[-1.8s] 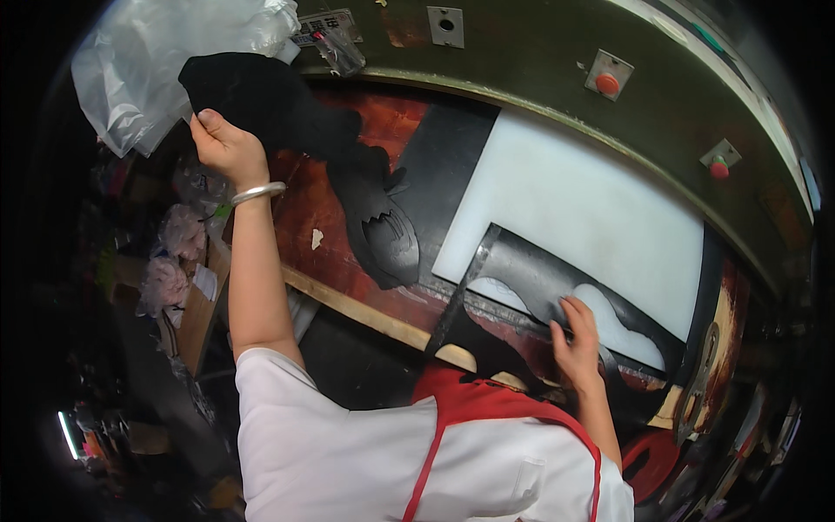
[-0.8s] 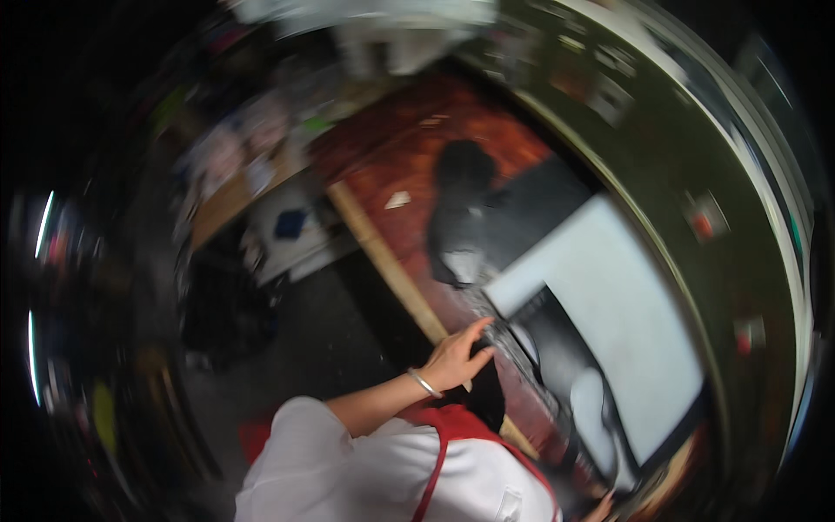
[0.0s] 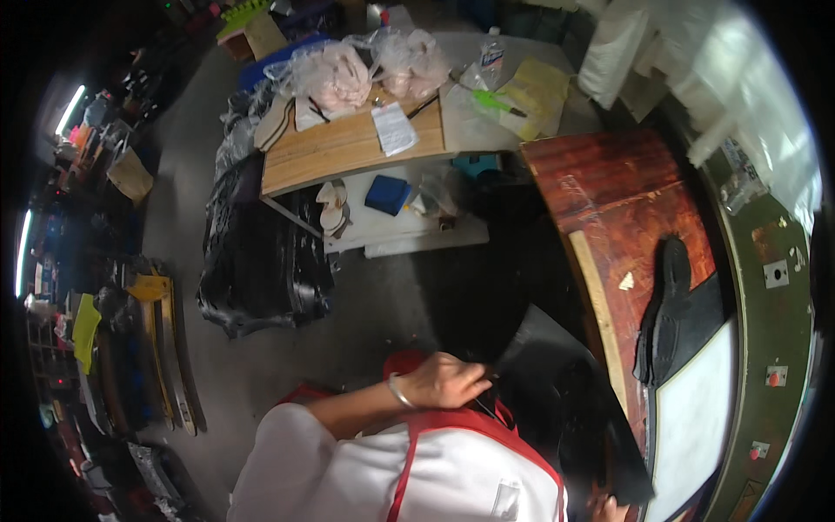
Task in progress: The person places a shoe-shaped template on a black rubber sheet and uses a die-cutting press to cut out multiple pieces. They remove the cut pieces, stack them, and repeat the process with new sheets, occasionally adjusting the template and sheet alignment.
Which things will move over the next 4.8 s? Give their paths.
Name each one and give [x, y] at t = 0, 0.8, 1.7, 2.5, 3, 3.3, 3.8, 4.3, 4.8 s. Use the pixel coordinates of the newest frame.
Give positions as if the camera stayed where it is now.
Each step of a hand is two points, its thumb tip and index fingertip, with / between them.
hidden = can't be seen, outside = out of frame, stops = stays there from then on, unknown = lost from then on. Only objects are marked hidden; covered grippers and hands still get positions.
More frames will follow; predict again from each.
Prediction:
black rubber sheet with sole-shaped holes: [568, 405] [411, 285] [389, 299] [391, 296] [393, 292] [351, 291] [308, 322] [221, 246] [261, 241]
left hand: [485, 384]/[487, 372] [303, 268]/[304, 264] [293, 269]/[293, 266] [296, 272]/[294, 270] [297, 320]/[292, 319] [274, 372]/[275, 371] [225, 426]/[225, 424] [92, 249]/[85, 251] [320, 390]/[322, 397]
right hand: [618, 492]/[623, 470] [459, 184]/[463, 205] [409, 174]/[420, 182] [413, 176]/[421, 181] [385, 188]/[391, 194] [337, 208]/[342, 214] [269, 220]/[274, 225] [228, 127]/[234, 131] [284, 239]/[290, 239]

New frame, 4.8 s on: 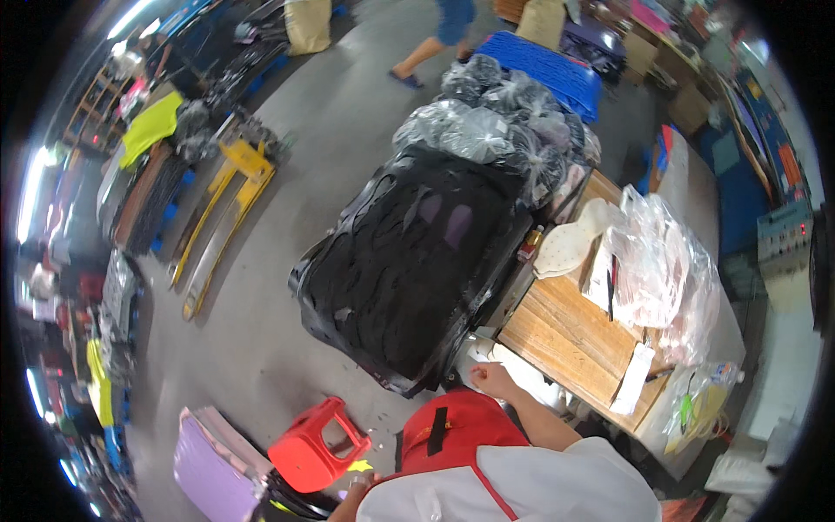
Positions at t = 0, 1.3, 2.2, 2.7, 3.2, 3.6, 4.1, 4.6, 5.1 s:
left hand: [372, 469]/[367, 469] [398, 433]/[395, 425] [439, 520]/[442, 514] outside/[460, 520] [457, 510]/[462, 501] [439, 506]/[444, 499] outside outside outside
right hand: [467, 375]/[469, 370] [427, 443]/[427, 428] [405, 433]/[399, 420] [352, 519]/[347, 512] [333, 515]/[325, 496] outside/[319, 520] outside unknown

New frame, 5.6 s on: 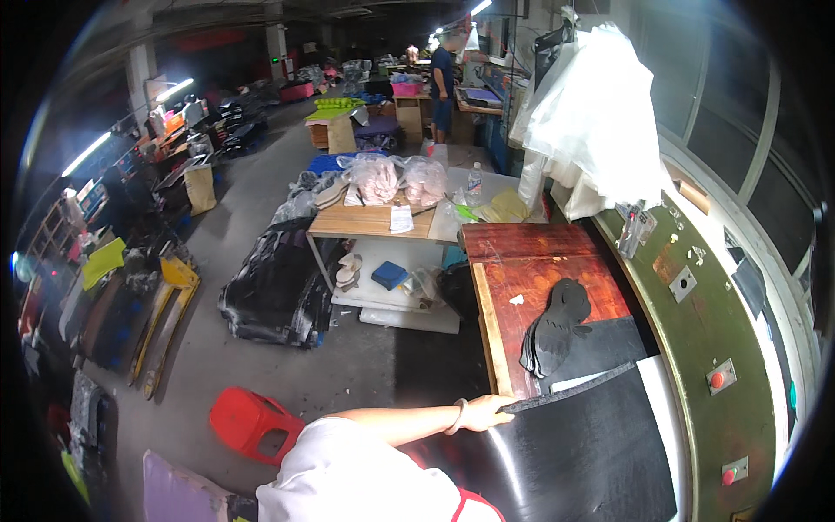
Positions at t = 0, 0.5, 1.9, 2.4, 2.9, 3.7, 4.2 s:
uncut black rubber sheet: [574, 457] [596, 447] [582, 467] [566, 482] [565, 479] [623, 473] [619, 470]
left hand: [512, 419]/[518, 410] [638, 377]/[638, 370] outside unknown
right hand: outside outside [614, 516]/[624, 519] outside outside outside outside

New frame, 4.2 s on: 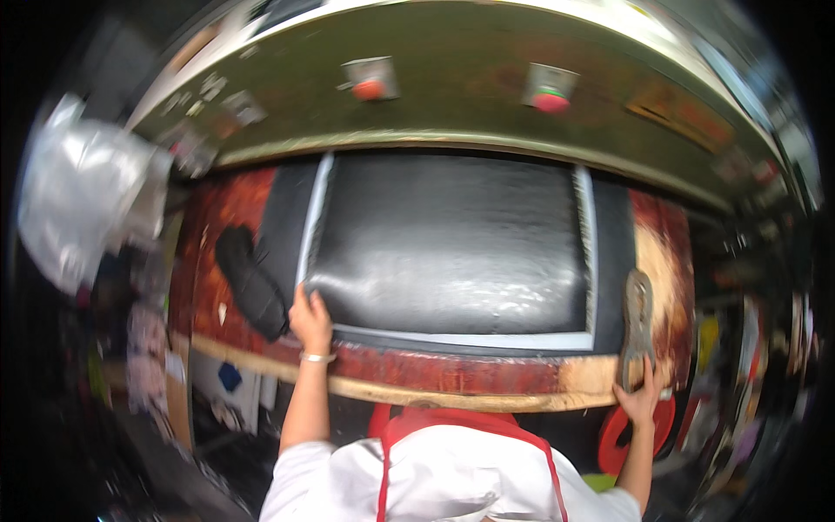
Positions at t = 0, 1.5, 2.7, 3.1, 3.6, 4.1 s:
shoe-shaped metal cutting die: [637, 331] [355, 233] stops
red wooden sliding press table with white cutting board: [437, 281] [414, 260] [477, 235] [433, 269] [398, 282] [398, 282]
left hand: [316, 293]/[301, 283] [340, 224]/[334, 212] [302, 234]/[298, 228] [320, 281]/[320, 267] [289, 320]/[269, 297] [280, 323]/[274, 300]
right hand: [618, 389]/[648, 354] [415, 222]/[436, 187] [391, 307]/[410, 309] [419, 344]/[429, 343] [433, 358]/[444, 369] [435, 360]/[442, 369]

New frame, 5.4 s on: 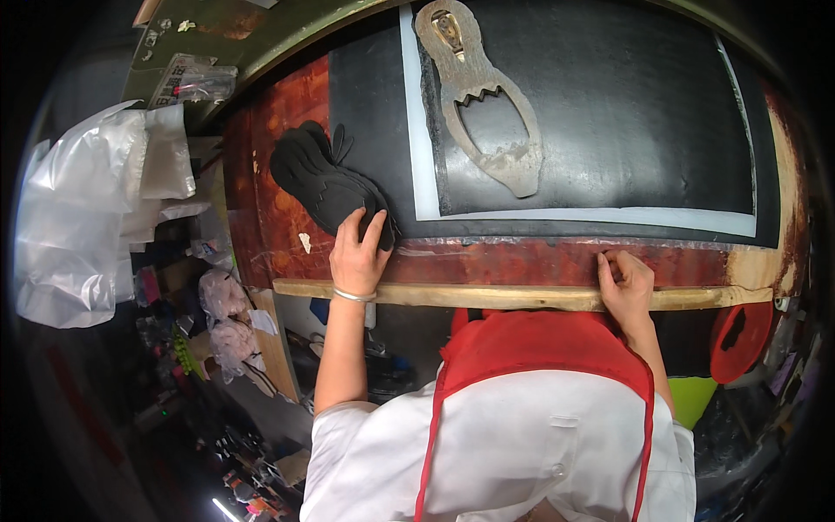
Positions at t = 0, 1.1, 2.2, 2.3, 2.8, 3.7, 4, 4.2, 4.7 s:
black rubber sole cutout: [329, 185] [329, 185] [329, 185] [329, 185] [312, 179] [318, 183] stops
left hand: [379, 246]/[383, 211] [381, 247]/[372, 224] [383, 253]/[381, 226] [381, 253]/[380, 226] [326, 242]/[329, 219] outside outside [258, 474]/[282, 469] [284, 318]/[284, 316]
right hand: [601, 256]/[608, 263] [603, 255]/[609, 261] [604, 252]/[610, 258] [605, 252]/[610, 258] [605, 252]/[609, 258] [633, 224]/[642, 230] [614, 197]/[625, 198] [563, 198]/[578, 195] [386, 281]/[400, 272]

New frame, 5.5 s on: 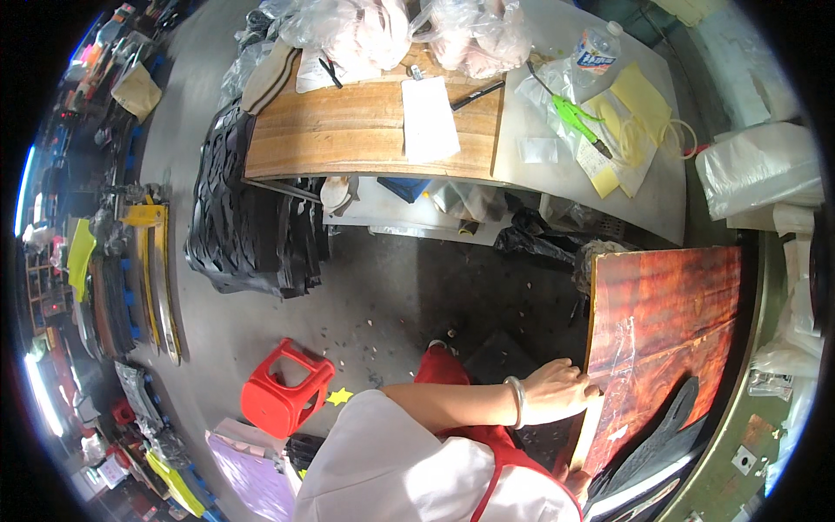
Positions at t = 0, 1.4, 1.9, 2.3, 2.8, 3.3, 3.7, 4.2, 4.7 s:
shoe-shaped metal cutting die: [648, 502] [648, 502] [648, 502] [648, 502] [648, 502] [636, 502] [638, 494] [653, 482] hidden
red wooden sliding press table with white cutting board: [652, 391] [652, 391] [652, 391] [652, 391] [652, 391] [652, 391] [652, 391] [601, 451] [605, 447]
left hand: [578, 399]/[582, 390] [576, 391]/[585, 382] [572, 389]/[587, 382] [574, 402]/[585, 398] [586, 496]/[593, 497] [601, 483]/[622, 480] [610, 482]/[629, 479] [645, 469]/[661, 468] [648, 467]/[647, 464]
right hand: [565, 464]/[572, 478] [565, 462]/[573, 477] [565, 461]/[573, 476] [541, 455]/[552, 470] outside [594, 505]/[623, 505] [603, 494]/[630, 504] outside outside

